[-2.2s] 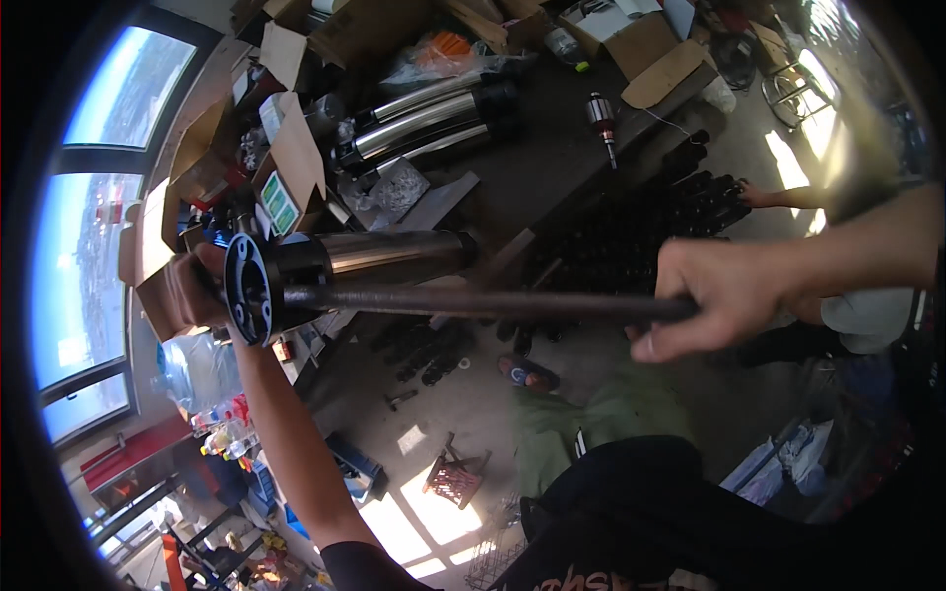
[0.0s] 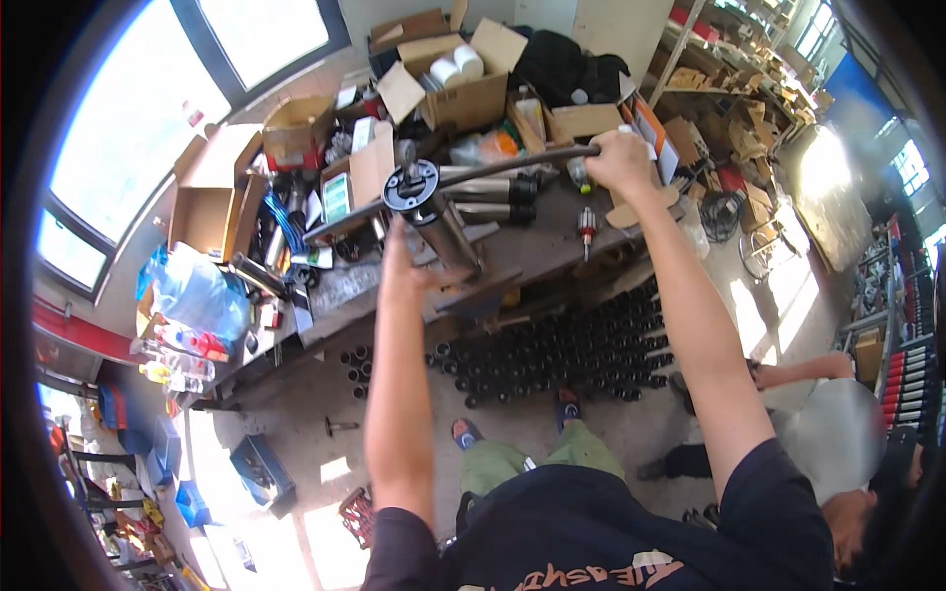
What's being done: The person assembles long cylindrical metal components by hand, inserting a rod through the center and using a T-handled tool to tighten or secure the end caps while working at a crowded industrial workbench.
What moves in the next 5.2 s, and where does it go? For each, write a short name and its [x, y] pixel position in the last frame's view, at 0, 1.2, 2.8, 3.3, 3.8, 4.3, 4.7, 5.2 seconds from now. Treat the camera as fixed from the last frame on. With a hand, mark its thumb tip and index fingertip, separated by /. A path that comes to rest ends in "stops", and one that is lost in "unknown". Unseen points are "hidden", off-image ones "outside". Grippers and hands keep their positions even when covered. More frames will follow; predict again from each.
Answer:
steel cylinder with black end caps: [439, 230] [405, 322] [395, 376] [396, 386] [383, 380] [372, 416] [359, 424] [373, 396]
long dark metal rod: [461, 176] [571, 261] [546, 271] stops
left hand: [400, 212]/[420, 239] [372, 339]/[415, 315] [359, 386]/[392, 336] [362, 394]/[395, 345] [354, 405]/[411, 365] [350, 434]/[365, 372] [328, 447]/[362, 392] [345, 405]/[379, 362]
right hand: [583, 157]/[592, 152] [580, 317]/[584, 325] [590, 355]/[592, 356] [591, 348]/[591, 349] [597, 360]/[599, 359] [582, 358]/[583, 359] [578, 354]/[580, 353] [572, 363]/[573, 364]

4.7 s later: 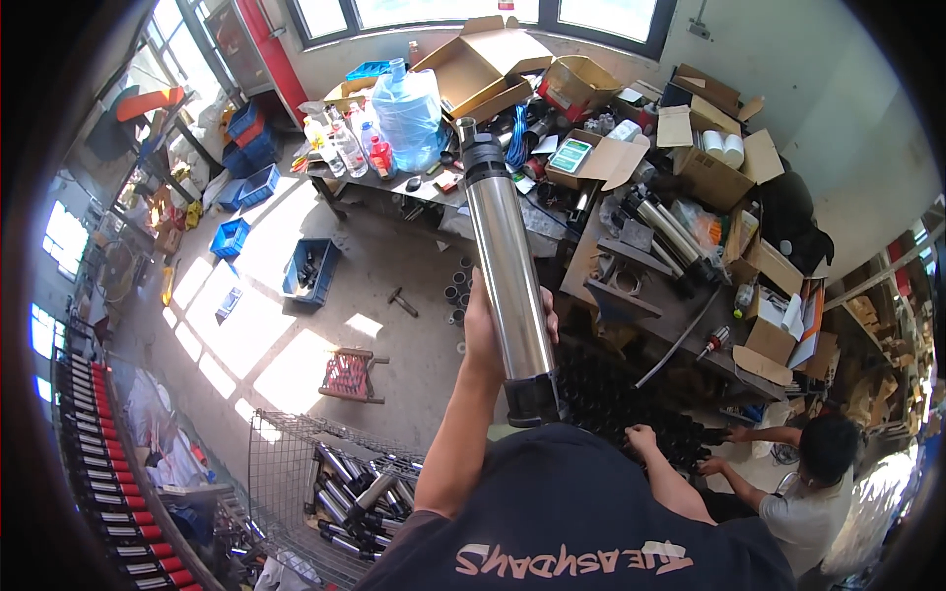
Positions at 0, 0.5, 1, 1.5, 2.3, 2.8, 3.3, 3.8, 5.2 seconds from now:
steel cylinder with black end caps: [508, 276] [530, 275] [561, 278] [571, 279] [510, 279] [392, 491] [323, 494] hidden hidden
steel cylinder with black end caps: [473, 329] [473, 329] [473, 329] [473, 329] [473, 329] [473, 329] [473, 329] [478, 334] [629, 224]
long dark metal rod: [680, 340] [680, 340] [680, 340] [680, 340] [664, 347] [608, 283] [637, 301] [649, 312] [693, 370]
left hand: [470, 265]/[535, 261] [507, 259]/[559, 261] [535, 257]/[589, 270] [549, 255]/[597, 267] [481, 276]/[530, 287] [385, 487]/[400, 481] [344, 488]/[332, 492] [488, 336]/[469, 334] [631, 194]/[620, 183]
right hand: [627, 428]/[627, 430] [617, 429]/[617, 431] [646, 397]/[644, 398] [648, 392]/[649, 395] [623, 396]/[625, 395] [619, 287]/[631, 278] [638, 302]/[647, 300] [626, 303]/[647, 306] [654, 430]/[646, 448]

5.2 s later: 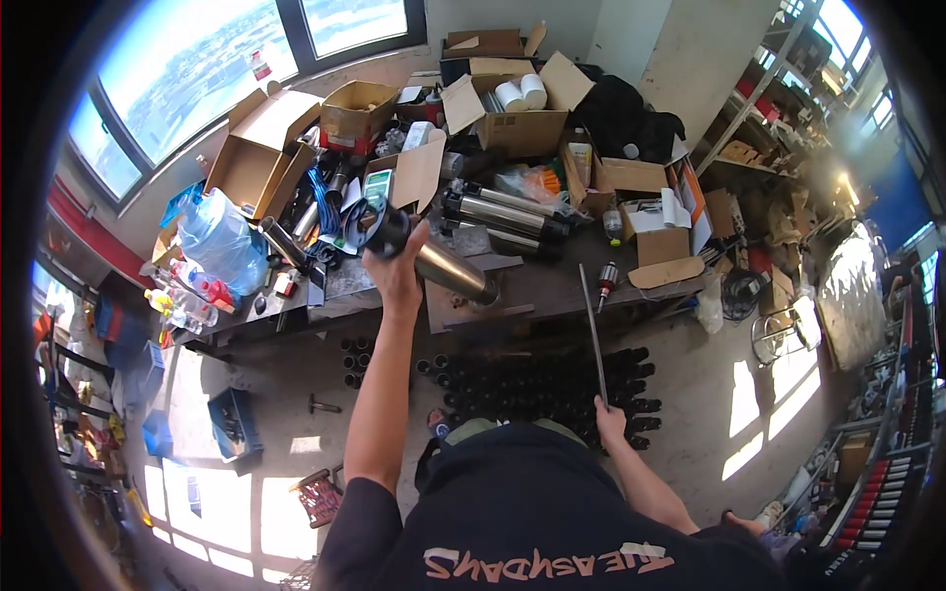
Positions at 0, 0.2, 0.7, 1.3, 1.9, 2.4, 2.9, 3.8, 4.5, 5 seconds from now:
steel cylinder with black end caps: [439, 263] [452, 249] [489, 262] [476, 248] [466, 266] [463, 259] stops
long dark metal rod: [594, 337] [598, 368] [578, 334] [501, 268] [530, 138] [541, 182] [452, 192] [419, 235] [465, 191] [499, 197]
left hand: [423, 234]/[408, 226] [453, 195]/[440, 195] [503, 271]/[502, 231] [508, 243]/[487, 207] [520, 226]/[493, 206] [536, 289]/[532, 308] [359, 250]/[346, 248] [471, 143]/[471, 112] [390, 261]/[383, 268] [401, 216]/[383, 216]
right hand: [596, 397]/[598, 414] [607, 438]/[611, 453] [615, 428]/[624, 445] [542, 456]/[543, 406] [367, 145]/[359, 147] [453, 82]/[452, 82] [553, 135]/[571, 146] [335, 363]/[335, 383] [536, 136]/[550, 133] [628, 203]/[635, 195]

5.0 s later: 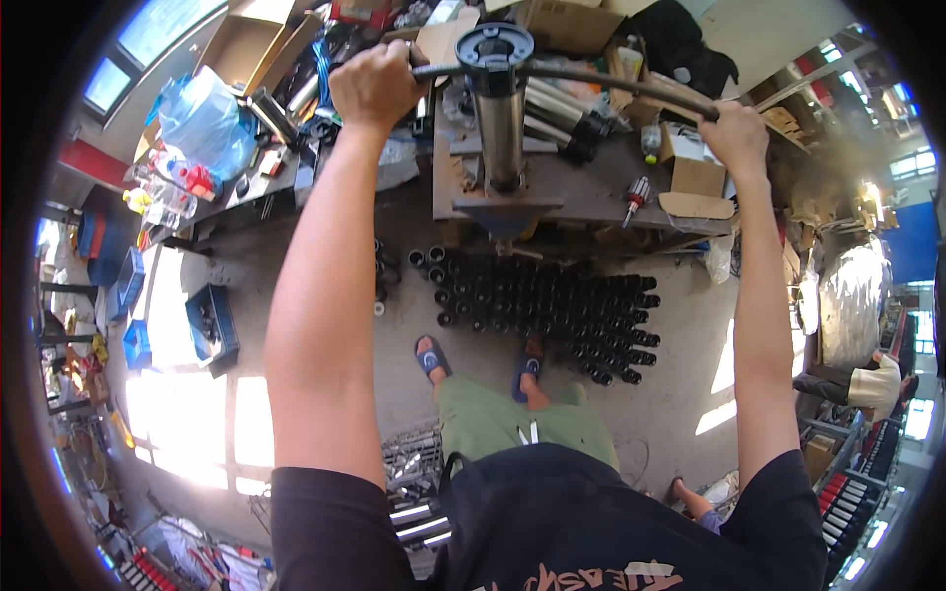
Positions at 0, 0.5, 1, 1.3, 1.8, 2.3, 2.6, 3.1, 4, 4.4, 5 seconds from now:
steel cylinder with black end caps: [500, 121] [500, 121] [463, 132] [451, 205] [556, 259] [551, 212] [552, 215] [530, 225] [500, 128] [494, 123] [499, 120]
long dark metal rod: [547, 71] [570, 98] [724, 117] [862, 283] [697, 286] [674, 300] [671, 302] [688, 321] [779, 162] [726, 123] [663, 148]
left hand: [427, 66]/[403, 64] [406, 53]/[400, 44] [439, 151]/[442, 108] [452, 234]/[423, 204] [496, 231]/[577, 260] [504, 173]/[560, 212] [497, 178]/[572, 210] [484, 192]/[548, 217] [471, 95]/[501, 104] [476, 86]/[505, 121] [474, 84]/[509, 122]
right hand: [700, 111]/[708, 107] [693, 170]/[706, 172] [750, 136]/[758, 143] [674, 316]/[674, 326] [596, 304]/[596, 316] [586, 314]/[584, 322] [591, 309]/[584, 320] [607, 329]/[607, 354] [680, 274]/[688, 285] [724, 227]/[735, 238] [750, 240]/[752, 265]

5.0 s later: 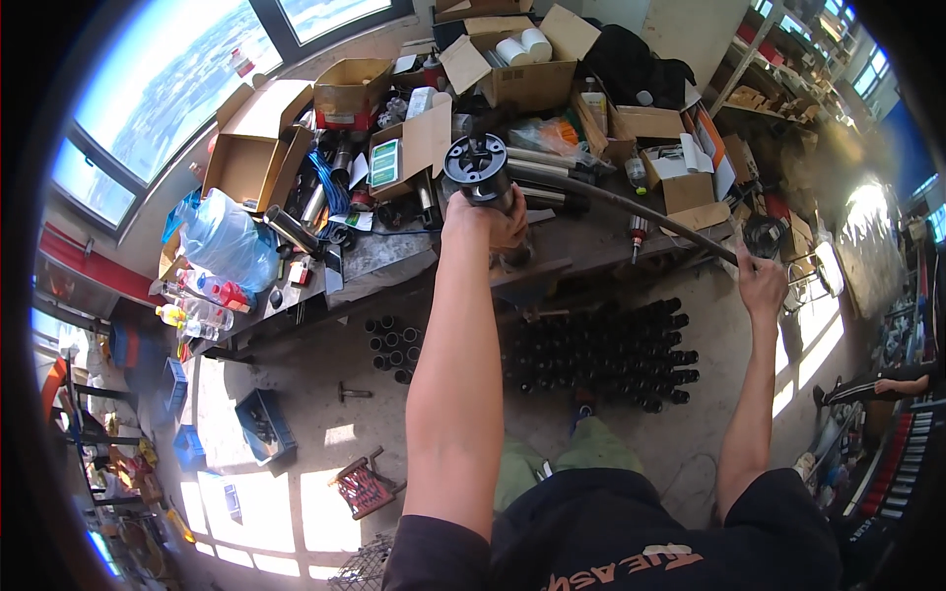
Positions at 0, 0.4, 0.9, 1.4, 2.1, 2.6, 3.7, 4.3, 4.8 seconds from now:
steel cylinder with black end caps: [494, 207] [486, 209] [557, 248] [505, 286] [485, 317] [490, 313] [504, 302] [511, 280] [502, 208]
long dark metal rod: [628, 204] [651, 201] [661, 282] [653, 291] [647, 283] [643, 283] [650, 278] [670, 198] [660, 97]
left hand: [464, 180]/[502, 205] [462, 179]/[497, 205] [547, 280]/[554, 231] [466, 283]/[512, 279] [436, 319]/[506, 280] [441, 317]/[513, 300] [465, 295]/[524, 282] [486, 256]/[522, 258] [484, 183]/[506, 189]
right hand: [737, 242]/[748, 261] [728, 251]/[734, 272] [659, 338]/[664, 369] [621, 315]/[624, 335] [611, 300]/[603, 309] [652, 344]/[648, 353] [599, 299]/[603, 299] [656, 322]/[659, 340] [695, 205]/[702, 216]

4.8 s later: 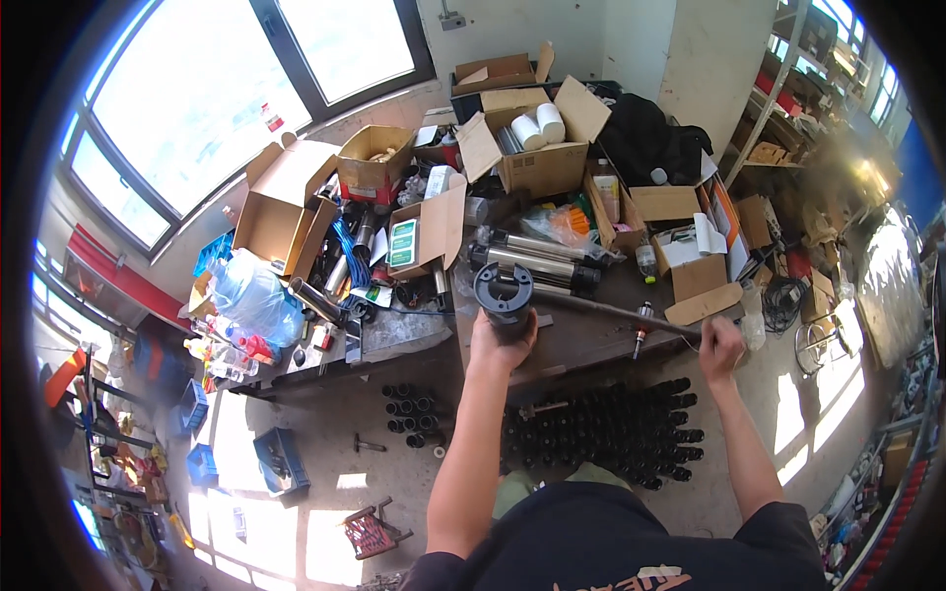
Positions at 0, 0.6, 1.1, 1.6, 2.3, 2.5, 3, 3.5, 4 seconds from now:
steel cylinder with black end caps: [506, 318] [501, 306] [536, 379] [540, 395] [531, 389] [527, 391] [498, 349] [508, 323] [503, 320]
long dark metal rod: [606, 309] [629, 291] [639, 424] [637, 448] [639, 431] [645, 426] [635, 409] [617, 307] [535, 526]
left hand: [489, 294]/[511, 297] [488, 291]/[504, 290] [519, 382]/[556, 366] [527, 385]/[561, 368] [515, 382]/[555, 378] [511, 385]/[549, 382] [476, 321]/[506, 327] [490, 304]/[510, 298] [487, 303]/[504, 299]
right hand: [696, 317]/[703, 327] [685, 258]/[687, 267] [638, 430]/[639, 453] [625, 424]/[625, 439] [629, 437]/[633, 454] [640, 439]/[644, 459] [679, 414]/[691, 423] [733, 309]/[745, 310] [633, 361]/[654, 356]

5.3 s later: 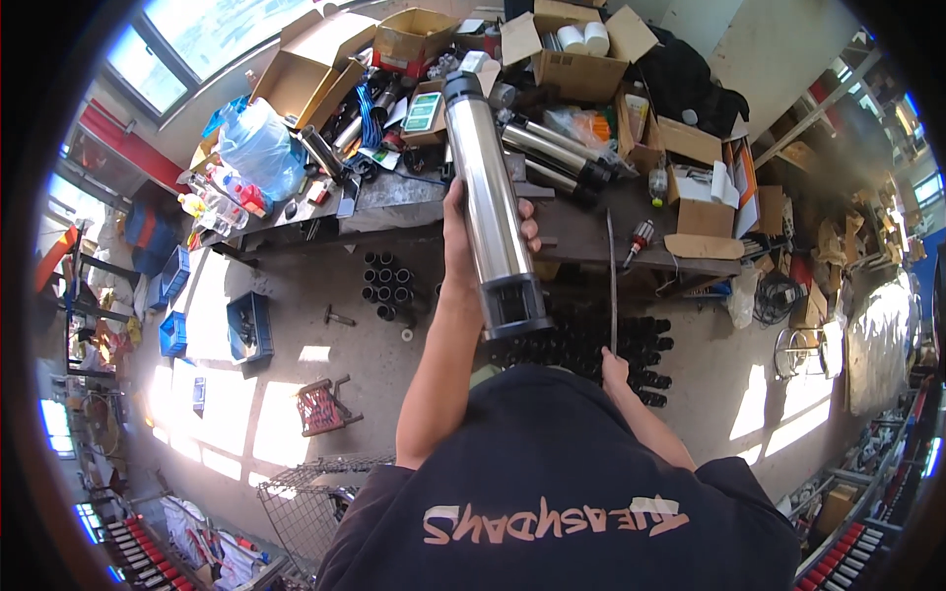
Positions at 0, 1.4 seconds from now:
steel cylinder with black end caps: [488, 199] [484, 218]
left hand: [452, 183]/[514, 172] [452, 201]/[503, 215]

